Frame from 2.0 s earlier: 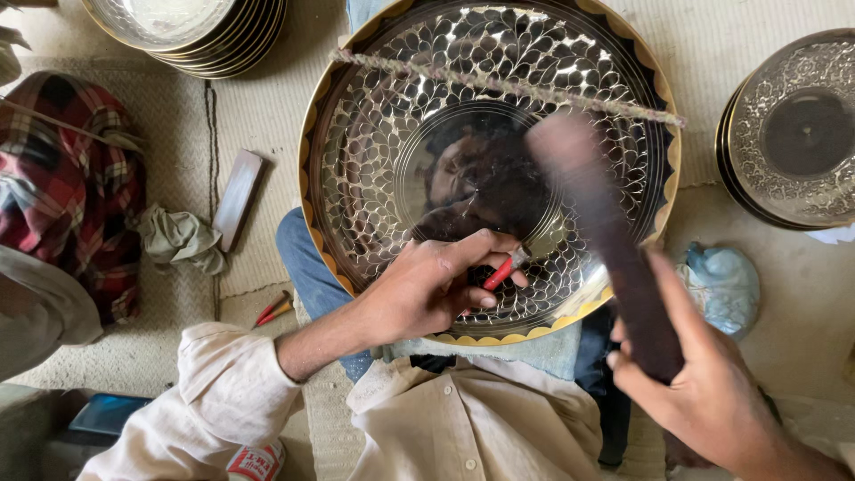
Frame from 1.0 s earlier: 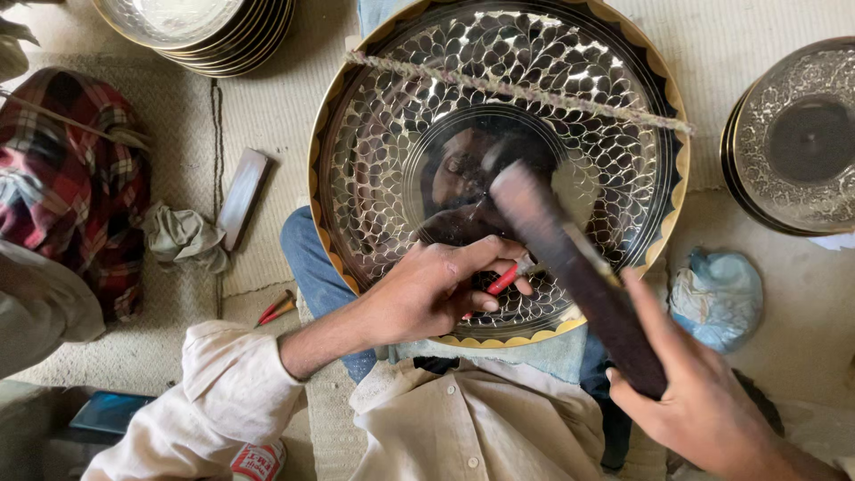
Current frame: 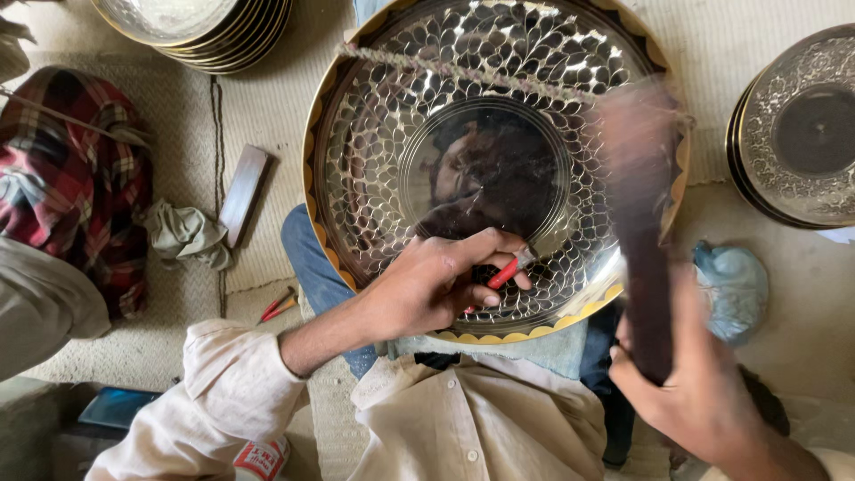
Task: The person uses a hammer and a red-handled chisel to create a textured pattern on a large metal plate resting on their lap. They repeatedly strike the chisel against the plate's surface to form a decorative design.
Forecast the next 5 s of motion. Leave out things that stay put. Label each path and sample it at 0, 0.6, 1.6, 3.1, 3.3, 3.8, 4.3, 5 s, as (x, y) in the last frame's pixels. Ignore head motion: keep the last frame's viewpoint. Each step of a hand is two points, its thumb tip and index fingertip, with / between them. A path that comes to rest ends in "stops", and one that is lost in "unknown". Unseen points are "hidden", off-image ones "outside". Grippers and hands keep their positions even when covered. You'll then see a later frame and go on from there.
dark wooden mallet stick: (643, 234) (652, 233) (685, 261) (591, 288) (585, 287) (736, 314) (753, 228) (580, 246)
red-handled chisel: (505, 274) (505, 274) (496, 262) (513, 282) (515, 282) (484, 248) (490, 255) (502, 259)
left hand: (481, 293)/(525, 251) (476, 297)/(528, 251) (493, 297)/(506, 236) (480, 298)/(542, 265) (478, 299)/(545, 257) (487, 273)/(496, 219) (476, 275)/(497, 228) (492, 277)/(520, 230)
right hand: (614, 355)/(646, 282) (620, 350)/(649, 269) (605, 313)/(668, 265) (625, 360)/(640, 287) (625, 366)/(631, 294) (620, 326)/(655, 313) (652, 303)/(730, 251) (648, 310)/(624, 233)

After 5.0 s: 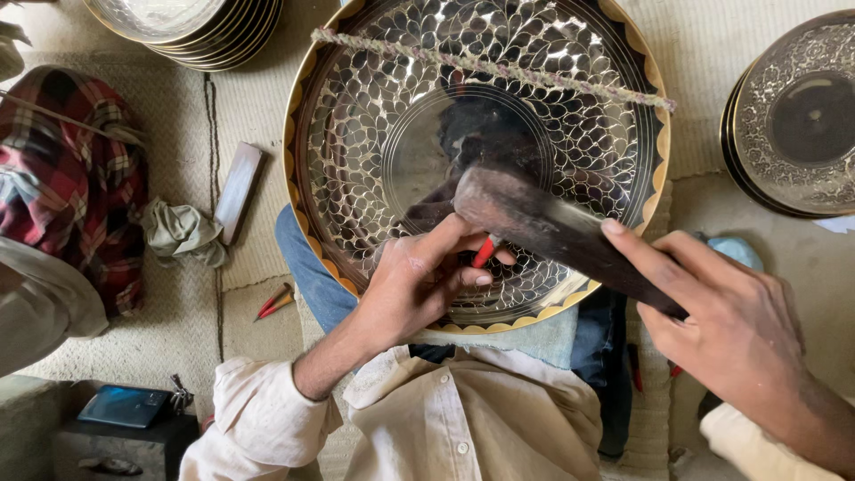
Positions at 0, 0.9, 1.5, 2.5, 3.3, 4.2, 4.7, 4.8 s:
dark wooden mallet stick: (568, 238) (629, 192) (589, 238) (608, 256) (733, 318) (577, 253) (680, 232) (585, 256)
red-handled chisel: (485, 251) (489, 250) (488, 252) (480, 249) (500, 265) stops
left hand: (477, 270)/(502, 221) (472, 269)/(499, 219) (468, 270)/(505, 220) (469, 265)/(499, 220) (475, 273)/(523, 245) (472, 273)/(531, 239) (490, 278)/(533, 246) (481, 277)/(534, 236)
right hand: (638, 301)/(610, 223) (646, 291)/(671, 182) (660, 307)/(641, 224) (634, 325)/(660, 245) (630, 327)/(762, 283) (619, 315)/(624, 251) (620, 314)/(666, 241) (637, 314)/(637, 252)

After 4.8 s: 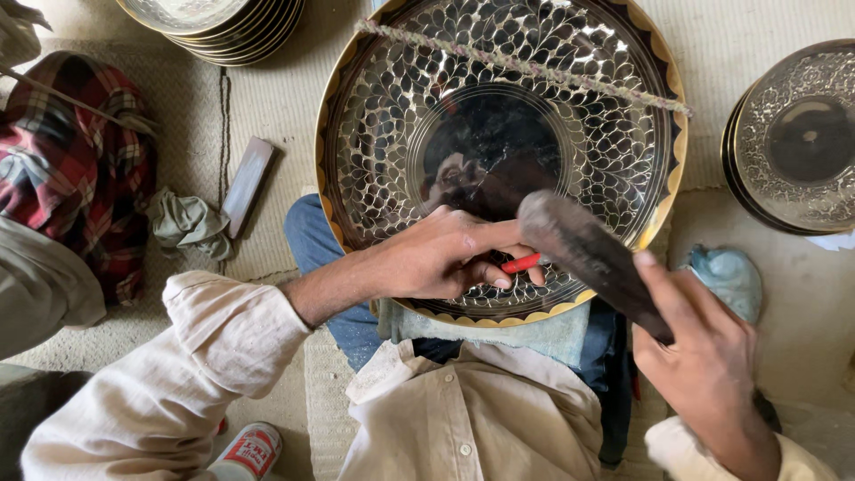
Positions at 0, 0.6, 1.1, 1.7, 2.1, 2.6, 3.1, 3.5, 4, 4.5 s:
dark wooden mallet stick: (597, 262) (613, 268) (620, 282) (647, 310) (702, 313) (592, 268) (689, 244) (635, 263) (667, 267) (713, 271)
red-handled chisel: (521, 263) (520, 266) (520, 269) (516, 260) (517, 265) (518, 265) (522, 265) (521, 264) (521, 267) (512, 233)
left hand: (497, 276)/(554, 237) (501, 279)/(552, 247) (475, 279)/(556, 250) (496, 272)/(548, 249) (509, 280)/(554, 249) (494, 275)/(551, 255) (488, 273)/(550, 246) (495, 272)/(554, 247) (486, 271)/(556, 251) (503, 255)/(525, 211)
right hand: (645, 322)/(651, 259) (641, 327)/(667, 264) (638, 343)/(668, 282) (614, 352)/(673, 314) (609, 337)/(716, 320) (610, 340)/(639, 282) (618, 325)/(690, 254) (626, 331)/(677, 270) (635, 340)/(700, 269) (634, 323)/(703, 285)

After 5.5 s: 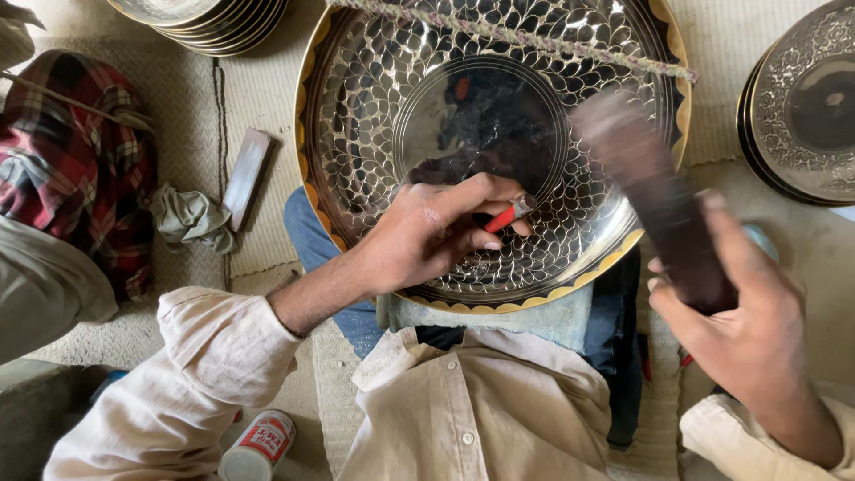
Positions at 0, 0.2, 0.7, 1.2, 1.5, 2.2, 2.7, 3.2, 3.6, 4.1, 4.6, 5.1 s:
dark wooden mallet stick: (657, 200) (647, 195) (689, 171) (594, 219) (628, 207) (654, 190) (598, 220) (729, 194) (628, 211) (681, 186) (608, 225) (599, 240)
red-handled chisel: (501, 219) (501, 219) (500, 222) (502, 224) (502, 223) (501, 223) (503, 226) (501, 229) (502, 229) (501, 233) stops
left hand: (476, 229)/(518, 193) (477, 232)/(521, 193) (475, 230)/(522, 198) (469, 238)/(523, 204) (468, 234)/(522, 199) (476, 235)/(523, 198) (468, 243)/(518, 217) (472, 238)/(522, 206) (475, 240)/(522, 206) (467, 242)/(516, 213) (470, 242)/(526, 208) (470, 250)/(519, 228)
right hand: (656, 281)/(707, 186) (654, 280)/(700, 178) (650, 276)/(717, 168) (661, 283)/(648, 204) (640, 287)/(674, 187) (651, 274)/(703, 165) (671, 292)/(648, 207) (659, 269)/(699, 230) (651, 288)/(682, 206) (646, 285)/(708, 182) (652, 285)/(665, 206) (667, 295)/(654, 227)

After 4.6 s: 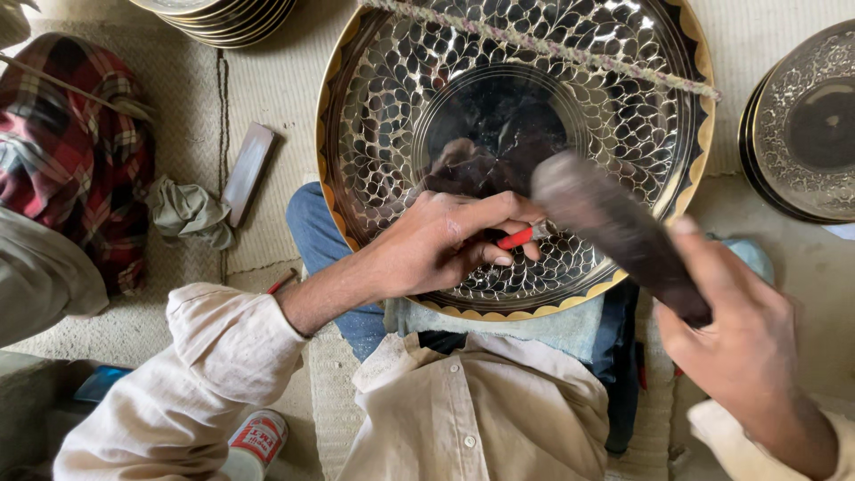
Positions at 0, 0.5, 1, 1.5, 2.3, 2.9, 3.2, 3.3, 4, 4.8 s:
dark wooden mallet stick: (621, 234) (610, 248) (738, 325) (748, 363) (671, 238) (686, 241) (766, 299) (754, 303) (690, 227) (622, 242)
red-handled chisel: (516, 239) (516, 243) (505, 226) (509, 247) (511, 243) (511, 221) (516, 234) stops
left hand: (485, 245)/(547, 214) (484, 253)/(537, 233) (493, 245)/(528, 206) (489, 256)/(539, 235) (493, 250)/(546, 230) (503, 239)/(541, 211) (506, 247)/(547, 217) (506, 246)/(547, 214) (498, 240)/(548, 212) (495, 239)/(543, 207)
right hand: (662, 295)/(682, 217) (675, 305)/(668, 237) (622, 310)/(732, 307) (643, 337)/(763, 333) (638, 322)/(709, 247) (643, 315)/(707, 255) (665, 306)/(805, 270) (658, 307)/(793, 267) (649, 305)/(708, 236) (662, 303)/(706, 244)

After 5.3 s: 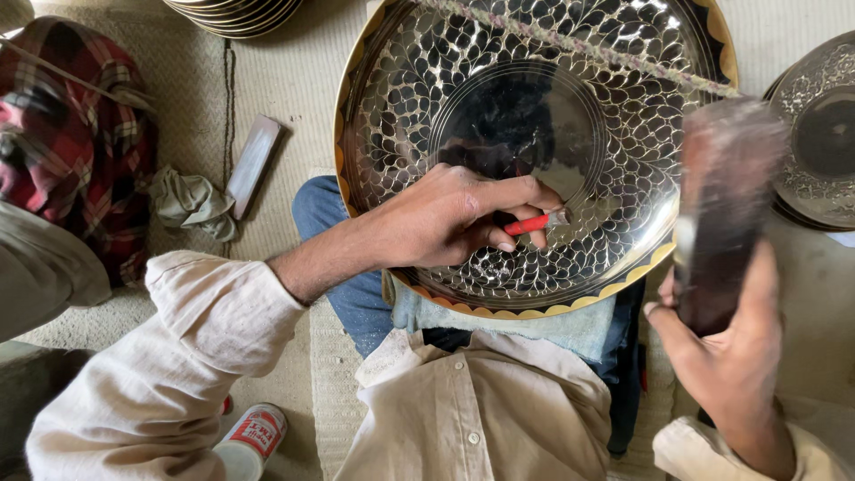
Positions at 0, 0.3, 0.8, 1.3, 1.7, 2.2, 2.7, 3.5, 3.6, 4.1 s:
dark wooden mallet stick: (721, 214) (628, 245) (638, 235) (708, 221) (761, 250) (762, 237) (617, 251) (618, 263) (648, 271) (848, 417)
red-handled chisel: (526, 224) (524, 229) (521, 222) (520, 228) (519, 228) (522, 230) (522, 233) (519, 238) (520, 240) (504, 158)
left hand: (497, 236)/(551, 207) (503, 242)/(543, 222) (502, 232)/(550, 201) (479, 238)/(545, 214) (485, 238)/(546, 215) (498, 239)/(548, 215) (497, 245)/(540, 221) (479, 244)/(552, 215) (478, 246)/(548, 226) (495, 186)/(512, 133)
right hand: (659, 299)/(736, 215) (664, 310)/(687, 240) (672, 306)/(701, 233) (649, 306)/(701, 243) (666, 309)/(743, 257) (653, 305)/(775, 232) (649, 315)/(668, 250) (641, 327)/(700, 266) (640, 321)/(687, 264) (796, 464)/(696, 425)

